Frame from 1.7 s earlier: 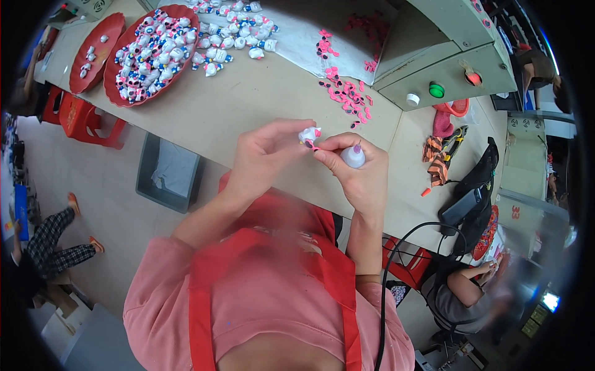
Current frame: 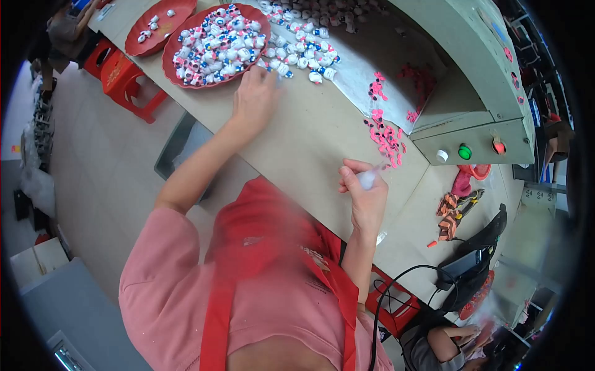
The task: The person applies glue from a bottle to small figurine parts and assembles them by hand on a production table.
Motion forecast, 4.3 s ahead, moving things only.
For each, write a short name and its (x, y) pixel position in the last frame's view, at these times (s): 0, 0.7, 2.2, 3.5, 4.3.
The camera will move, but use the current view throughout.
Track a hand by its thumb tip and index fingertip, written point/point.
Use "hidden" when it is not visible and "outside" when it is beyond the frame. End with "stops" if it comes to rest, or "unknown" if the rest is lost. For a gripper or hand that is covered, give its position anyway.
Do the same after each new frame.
translucent glue bottle with purple nozzle: (368, 179) (396, 231) (391, 227) (391, 198) (385, 201)
small white cat figurine: hidden (370, 167) (363, 167) (365, 174) (367, 179)
left hand: (269, 77)/(269, 67) (355, 180)/(364, 148) (348, 180)/(355, 152) (353, 183)/(363, 162) (353, 181)/(361, 169)
right hand: (345, 168)/(348, 163) (385, 219)/(403, 208) (383, 215)/(393, 207) (363, 184)/(369, 182) (362, 187)/(367, 180)

